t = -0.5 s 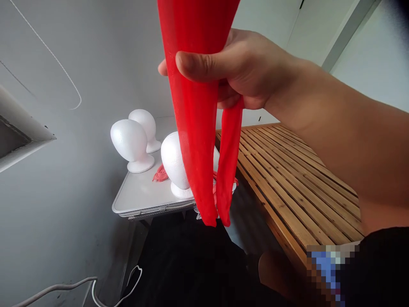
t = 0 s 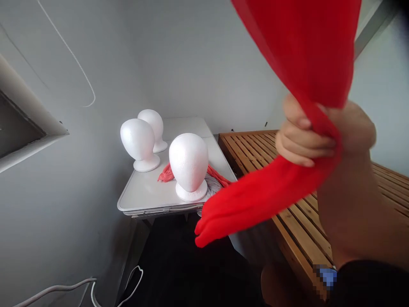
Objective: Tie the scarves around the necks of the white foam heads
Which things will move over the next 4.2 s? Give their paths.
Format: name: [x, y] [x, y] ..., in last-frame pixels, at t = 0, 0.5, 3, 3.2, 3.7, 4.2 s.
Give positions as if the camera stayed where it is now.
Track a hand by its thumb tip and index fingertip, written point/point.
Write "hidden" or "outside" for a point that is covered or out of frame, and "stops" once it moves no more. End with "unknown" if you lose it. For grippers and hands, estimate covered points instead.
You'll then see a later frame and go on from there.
bright red scarf: [307, 119] [211, 127] [179, 202] [179, 203] [178, 198] [171, 197]
right hand: [303, 105]/[297, 127] [279, 156]/[280, 164] [198, 200]/[201, 201] [199, 200]/[202, 199] [198, 199]/[200, 198] [194, 191]/[196, 184]

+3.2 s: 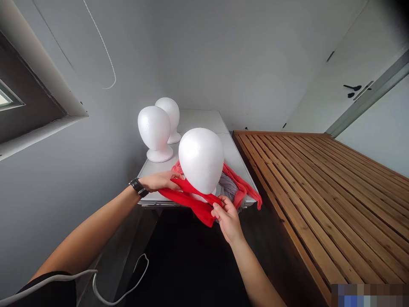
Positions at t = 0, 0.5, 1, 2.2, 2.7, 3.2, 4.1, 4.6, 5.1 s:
white foam head: [201, 160] [201, 160] [201, 160] [273, 83] [232, 116] [229, 118] stops
bright red scarf: [191, 200] [190, 194] [182, 192] [221, 131] [215, 134] stops
left hand: [180, 190]/[183, 187] [170, 172]/[170, 174] [162, 190]/[168, 188] [194, 139]/[191, 141] [206, 133]/[205, 130] [161, 182]/[161, 175] [153, 170]/[149, 164] [163, 152]/[155, 137] [163, 151]/[155, 140]
right hand: [215, 201]/[216, 200] [214, 200]/[215, 198] [209, 191]/[212, 182] [241, 111]/[250, 109] [221, 130]/[236, 126] [222, 142]/[235, 134] [235, 165]/[236, 159] [228, 182]/[231, 174] [227, 180]/[229, 173]

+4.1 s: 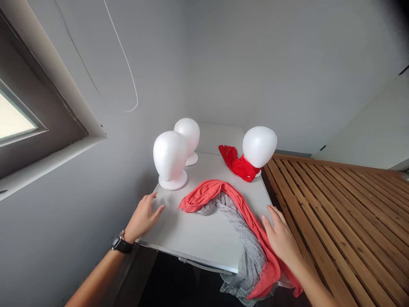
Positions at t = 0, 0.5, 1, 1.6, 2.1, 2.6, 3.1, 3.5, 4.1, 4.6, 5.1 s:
white foam head: [171, 158] [167, 157] [170, 157] [171, 208] [227, 240] [227, 242] [225, 260] outside stops
coral pink scarf: [235, 197] [235, 197] [235, 197] [235, 197] [235, 197] [235, 197] [235, 197] [253, 225] [251, 219] [250, 156] [271, 164]
left hand: [162, 205]/[159, 195] [176, 184]/[170, 164] [177, 179]/[170, 164] [189, 234]/[178, 202] [222, 251]/[213, 223] [223, 249]/[214, 221] [221, 261]/[207, 219] [188, 216]/[192, 205] [199, 159]/[200, 165] [278, 77]/[268, 98] [323, 109]/[334, 98]
right hand: [264, 216]/[265, 205] [252, 238]/[256, 225] [251, 237]/[254, 223] [251, 237]/[253, 225] [251, 238]/[255, 224] [251, 239]/[256, 225] [251, 240]/[255, 226] [251, 240]/[255, 226] [279, 243]/[273, 229] [310, 169]/[330, 137] [295, 158]/[277, 130]

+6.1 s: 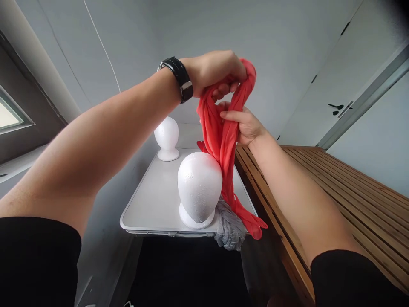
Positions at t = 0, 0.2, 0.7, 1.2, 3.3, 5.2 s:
coral pink scarf: [225, 136] [233, 132] [219, 124] [223, 169] [189, 224] [197, 236]
left hand: [240, 80]/[237, 79] [238, 62]/[235, 71] [177, 77]/[178, 82] [164, 154]/[158, 158] [202, 225]/[205, 223] [233, 257]/[230, 279]
right hand: [221, 113]/[218, 110] [230, 116]/[216, 120] [240, 142]/[240, 145] [242, 188]/[245, 193] [198, 243]/[197, 247] [191, 208]/[215, 175]

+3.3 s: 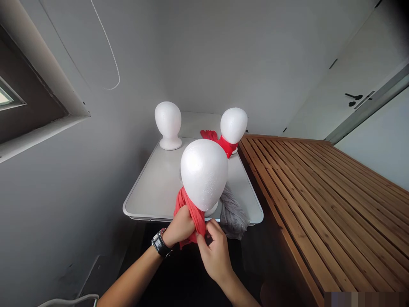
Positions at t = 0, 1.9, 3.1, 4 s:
white foam head: [204, 175] [203, 179] [219, 174] [247, 146]
coral pink scarf: [190, 213] [198, 225] [199, 211] [223, 166]
left hand: [204, 215]/[208, 213] [236, 247]/[231, 266] [225, 257]/[222, 263] [199, 156]/[202, 155]
right hand: [200, 231]/[199, 236] [194, 198]/[222, 165] [209, 196]/[245, 163] [238, 152]/[262, 132]

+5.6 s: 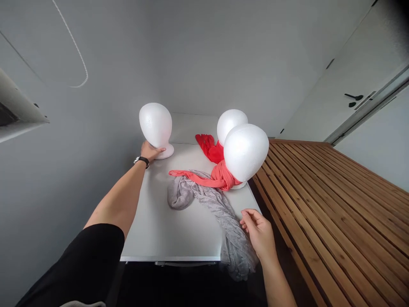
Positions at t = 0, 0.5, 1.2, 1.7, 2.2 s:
white foam head: hidden [146, 121] [200, 206] [198, 202] [198, 202]
gray scarf: [224, 215] [224, 215] [224, 215] [224, 215] [232, 232]
right hand: [243, 212]/[241, 215] [241, 211]/[240, 215] [237, 213]/[236, 215] [231, 220]/[233, 213] [236, 215]/[231, 207]

